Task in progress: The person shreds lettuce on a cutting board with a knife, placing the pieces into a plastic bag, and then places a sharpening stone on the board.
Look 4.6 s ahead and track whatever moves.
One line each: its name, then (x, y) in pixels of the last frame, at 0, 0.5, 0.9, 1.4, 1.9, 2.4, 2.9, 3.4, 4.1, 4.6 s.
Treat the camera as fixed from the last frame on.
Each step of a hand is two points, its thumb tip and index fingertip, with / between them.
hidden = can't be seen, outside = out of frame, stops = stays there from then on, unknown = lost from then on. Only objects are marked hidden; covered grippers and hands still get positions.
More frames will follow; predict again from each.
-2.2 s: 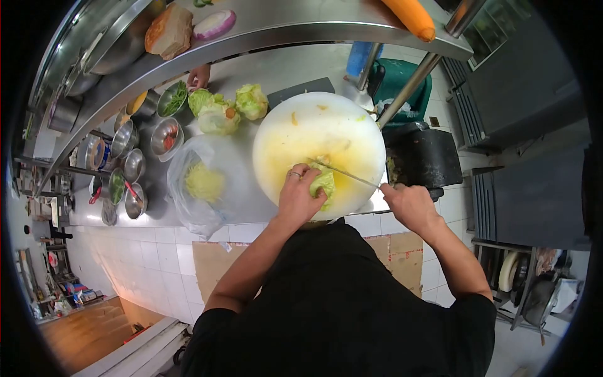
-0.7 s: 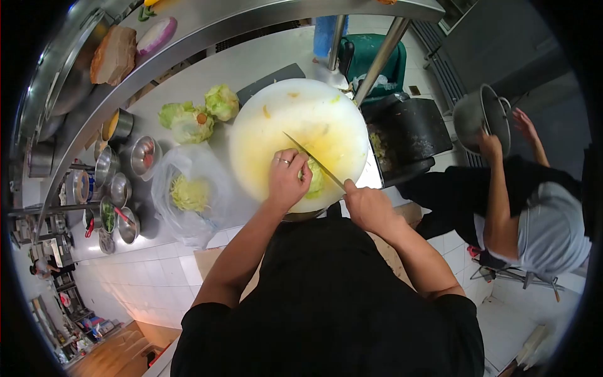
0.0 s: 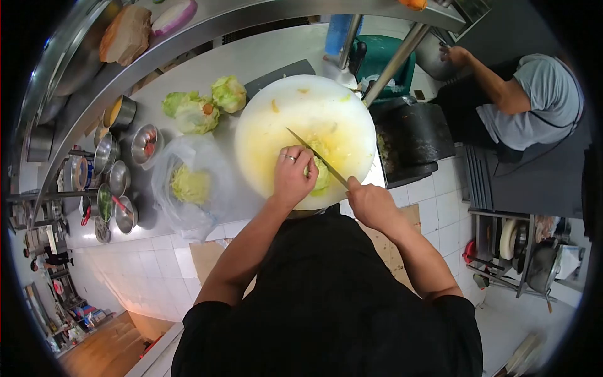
red-handled kitchen knife: (325, 164) (331, 167) (332, 171) (324, 165) (330, 175) (325, 174) (321, 167) (324, 171) (323, 171) (322, 166)
left hand: (309, 160)/(311, 155) (308, 160)/(310, 155) (307, 161)/(308, 156) (306, 161)/(306, 158) (300, 168)/(301, 161) (302, 171)/(304, 163) (303, 171)/(304, 162) (302, 171)/(302, 162) (302, 171)/(301, 164) (299, 174)/(299, 169)
right hand: (351, 195)/(357, 191) (364, 201)/(369, 195) (365, 205)/(370, 201) (349, 194)/(354, 190) (364, 210)/(368, 204) (365, 209)/(365, 204) (356, 197)/(355, 191) (367, 203)/(366, 198) (361, 201)/(361, 194) (352, 196)/(355, 193)

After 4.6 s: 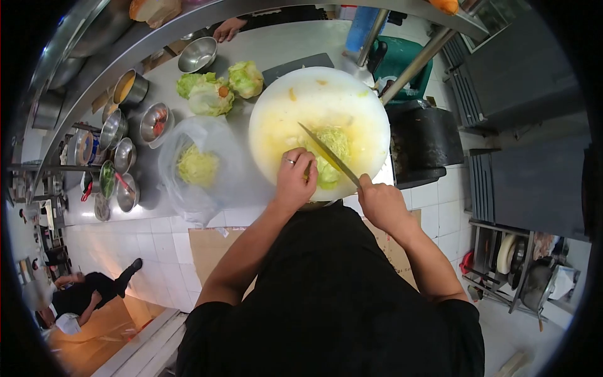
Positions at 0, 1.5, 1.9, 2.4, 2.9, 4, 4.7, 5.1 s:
red-handled kitchen knife: (335, 158) (335, 161) (332, 168) (331, 166) (326, 164) (330, 171) (327, 168) (327, 167)
right hand: (363, 191)/(366, 188) (361, 193)/(366, 189) (371, 204)/(370, 200) (372, 201)/(371, 195) (363, 197)/(364, 192) (367, 205)/(368, 200) (361, 201)/(361, 195) (359, 197)/(359, 192)

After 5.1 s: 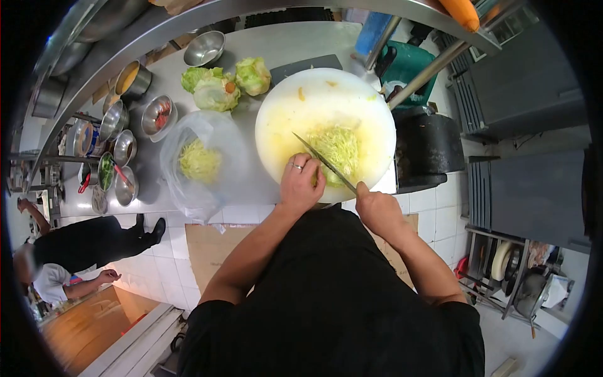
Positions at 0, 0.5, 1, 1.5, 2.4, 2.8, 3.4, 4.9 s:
red-handled kitchen knife: (333, 169) (337, 169) (330, 172) (331, 172) (331, 180) (329, 180) (323, 174) (313, 176)
left hand: (318, 170)/(318, 165) (318, 169)/(318, 166) (315, 172)/(316, 169) (317, 172)/(317, 169) (312, 173)/(312, 169) (312, 173)/(312, 169) (310, 174)/(311, 171) (299, 180)/(299, 175)
right hand: (364, 200)/(364, 196) (367, 200)/(370, 196) (359, 206)/(360, 199) (364, 204)/(366, 199) (360, 215)/(363, 211) (360, 219)/(365, 215) (350, 208)/(355, 207) (340, 202)/(346, 197)

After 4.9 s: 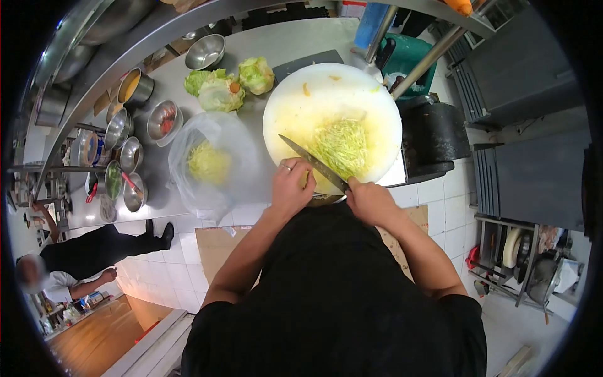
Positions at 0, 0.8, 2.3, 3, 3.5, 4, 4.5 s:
red-handled kitchen knife: (323, 170) (347, 136) (318, 134) (248, 169) (233, 173) (259, 175) (373, 125)
lettuce wedge: (339, 151) (333, 148) (324, 144) (217, 158) (209, 163) stops
left hand: (310, 174)/(310, 169) (395, 201)/(393, 152) (335, 154)/(328, 137) (214, 146)/(201, 142) (243, 195)/(239, 161) (218, 168)/(208, 157) (210, 95)/(191, 80)
right hand: (351, 193)/(357, 189) (397, 179)/(401, 168) (324, 190)/(331, 195) (259, 181)/(266, 182) (251, 189)/(254, 187) (288, 199)/(286, 193) (375, 151)/(377, 155)

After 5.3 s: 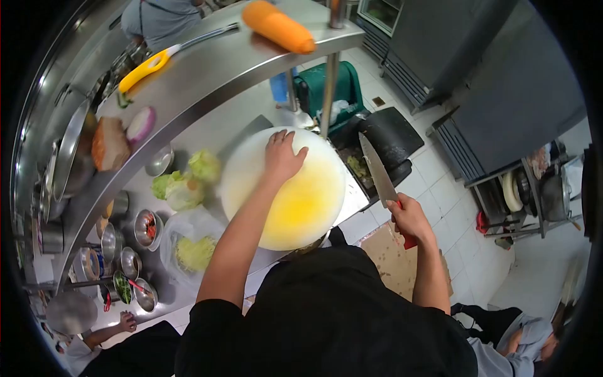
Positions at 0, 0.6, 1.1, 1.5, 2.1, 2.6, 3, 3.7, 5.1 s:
red-handled kitchen knife: (381, 177) (370, 194) (358, 174) (334, 186) (334, 183) (333, 183) (328, 182) (304, 164) (266, 152)
small lettuce head: (204, 167) (204, 167) (204, 167) (204, 167) (210, 166) (200, 160) (261, 186) (266, 164) (260, 160)
left hand: (306, 150)/(292, 132) (346, 152)/(344, 137) (258, 192)/(236, 183) (230, 190)/(212, 183) (217, 154)/(193, 155) (187, 161)/(184, 154) (245, 171)/(241, 178) (270, 165)/(246, 164) (247, 160)/(239, 165)
right hand: (389, 203)/(393, 212) (389, 215)/(392, 217) (385, 201)/(392, 199) (362, 208)/(368, 202) (357, 215)/(364, 211) (358, 214)/(365, 209) (353, 209)/(360, 204) (325, 190)/(328, 182) (289, 181)/(294, 173)

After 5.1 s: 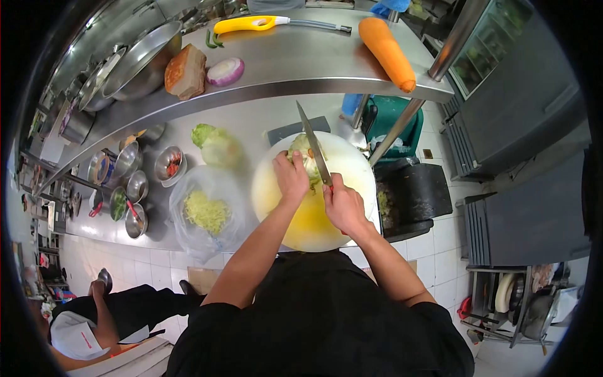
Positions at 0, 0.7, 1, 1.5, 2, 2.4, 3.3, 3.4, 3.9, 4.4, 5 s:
red-handled kitchen knife: (318, 153) (314, 151) (313, 151) (313, 157) (310, 173) (319, 189) (319, 208) (320, 203) (317, 211) (310, 203) (324, 202)
small lettuce head: (306, 156) (304, 157) (306, 158) (308, 159) (307, 163) (292, 166) (294, 193) (292, 199) (292, 196) (292, 192) (288, 205)
left hand: (296, 151)/(285, 151) (297, 153)/(286, 153) (296, 153)/(286, 153) (297, 156)/(288, 154) (297, 165)/(286, 162) (294, 165)/(281, 161) (286, 197)/(273, 183) (282, 190)/(270, 179) (276, 173)/(273, 180) (273, 170)/(273, 183) (275, 185)/(273, 184)
right hand: (326, 188)/(333, 184) (324, 186)/(332, 186) (322, 186)/(331, 186) (321, 196)/(329, 195) (326, 206)/(329, 200) (334, 222)/(339, 218) (345, 242)/(353, 239) (346, 240)/(354, 237) (342, 245)/(350, 242) (344, 239)/(343, 235) (336, 228)/(341, 231)

